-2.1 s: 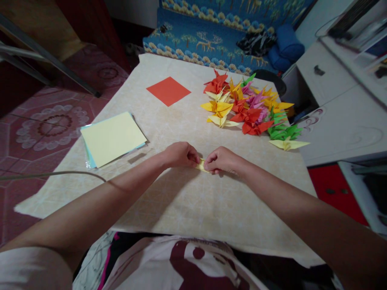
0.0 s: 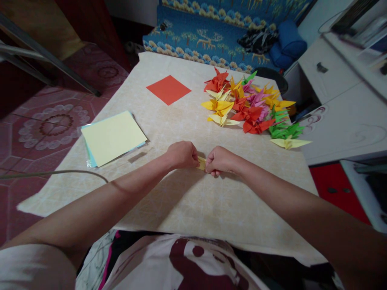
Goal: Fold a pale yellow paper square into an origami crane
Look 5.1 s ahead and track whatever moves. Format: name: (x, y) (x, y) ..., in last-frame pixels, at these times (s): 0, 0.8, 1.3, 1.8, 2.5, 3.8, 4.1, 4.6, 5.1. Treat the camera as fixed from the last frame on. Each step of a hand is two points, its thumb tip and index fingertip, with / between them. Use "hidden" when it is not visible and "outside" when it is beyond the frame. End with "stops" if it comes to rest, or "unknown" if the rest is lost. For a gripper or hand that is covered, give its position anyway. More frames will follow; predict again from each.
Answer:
pale yellow partly folded paper crane: (202, 164) (204, 164) (200, 163) (201, 163) (199, 166) (203, 149) (206, 148) stops
left hand: (198, 164)/(195, 162) (197, 164)/(195, 162) (193, 163)/(194, 162) (184, 162)/(190, 166) (194, 177)/(195, 173) (201, 144)/(204, 152) (204, 147)/(201, 142) (205, 148)/(201, 144) (208, 150)/(207, 149)
right hand: (209, 172)/(208, 172) (213, 171)/(213, 172) (203, 169)/(206, 166) (212, 173)/(214, 171) (206, 163)/(208, 165) (208, 150)/(211, 150) (211, 149)/(216, 145) (212, 149)/(215, 146) (213, 150)/(214, 153)

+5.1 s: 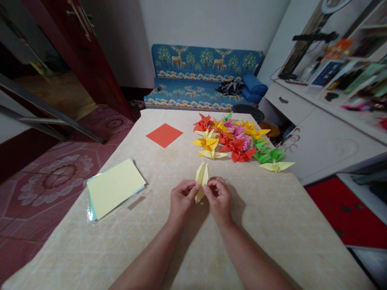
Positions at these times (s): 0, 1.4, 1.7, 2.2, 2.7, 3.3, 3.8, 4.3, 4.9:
pale yellow partly folded paper crane: (201, 182) (207, 182) (208, 182) (203, 186) (199, 185) (201, 191) (207, 187) (203, 186) (202, 189)
left hand: (201, 186)/(200, 185) (201, 190)/(203, 188) (202, 191)/(204, 189) (200, 187)/(198, 185) (197, 185)/(195, 183) (194, 181)/(197, 192) (203, 188)/(209, 183) (206, 191)/(208, 183) (203, 190)/(204, 190)

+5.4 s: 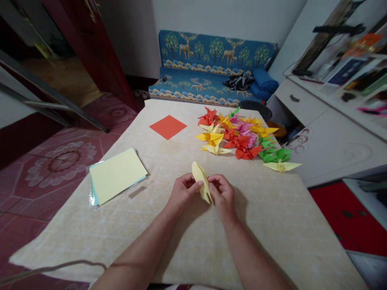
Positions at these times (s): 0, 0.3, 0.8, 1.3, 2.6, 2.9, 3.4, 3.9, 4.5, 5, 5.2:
pale yellow partly folded paper crane: (203, 182) (200, 180) (201, 182) (203, 184) (201, 186) (202, 186) (200, 188) (198, 190) (195, 193) (207, 179) (208, 178)
left hand: (205, 182)/(204, 182) (203, 181)/(201, 182) (204, 182)/(200, 175) (205, 182)/(203, 178) (202, 179)/(197, 183) (203, 180)/(198, 181) (204, 181)/(198, 183) (204, 180)/(203, 185) (197, 174)/(203, 183) (203, 178)/(204, 183) (203, 180)/(203, 182)
right hand: (209, 183)/(209, 181) (207, 183)/(205, 182) (205, 182)/(208, 180) (206, 183)/(208, 183) (203, 182)/(204, 186) (205, 183)/(202, 186) (203, 184)/(206, 194) (201, 186)/(202, 195) (197, 190)/(202, 200) (208, 180)/(209, 189) (208, 180)/(209, 187)

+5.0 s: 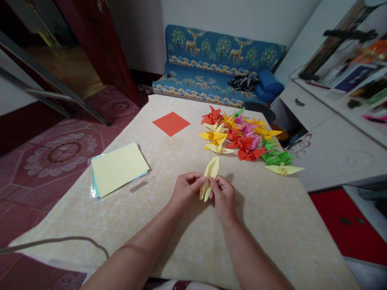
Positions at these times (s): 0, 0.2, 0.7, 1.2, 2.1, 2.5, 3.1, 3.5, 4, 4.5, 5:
left hand: (206, 177)/(207, 181) (206, 178)/(205, 180) (209, 181)/(209, 184) (211, 183)/(209, 190) (205, 179)/(204, 191) (201, 175)/(201, 187) (206, 178)/(205, 180) (205, 177)/(205, 179) (206, 179)/(205, 182) (206, 181)/(204, 185) (202, 176)/(203, 185)
right hand: (211, 179)/(211, 188) (211, 179)/(211, 186) (208, 180)/(210, 188) (210, 180)/(216, 168) (209, 183)/(204, 180) (210, 184)/(206, 185) (208, 181)/(208, 182) (207, 182)/(206, 181) (208, 181)/(207, 182) (207, 180)/(207, 187) (208, 181)/(205, 188)

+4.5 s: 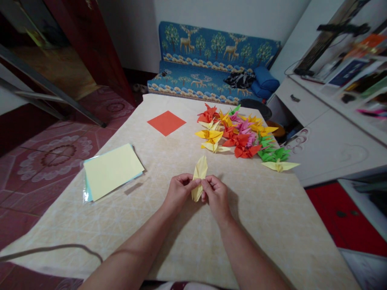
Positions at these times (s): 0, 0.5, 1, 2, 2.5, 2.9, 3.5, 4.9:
pale yellow partly folded paper crane: (199, 178) (198, 179) (207, 174) (203, 186) (199, 184) (200, 182) (202, 183) (202, 179)
left hand: (202, 180)/(200, 184) (197, 175)/(199, 185) (203, 180)/(208, 174) (203, 179)/(206, 180) (196, 175)/(200, 179) (198, 177)/(201, 176) (200, 181)/(204, 180) (200, 177)/(200, 178)
right hand: (202, 180)/(203, 186) (204, 181)/(201, 187) (207, 179)/(206, 184) (207, 182)/(201, 176) (208, 182)/(197, 174) (211, 181)/(203, 175) (209, 183)/(207, 182) (207, 178)/(208, 184)

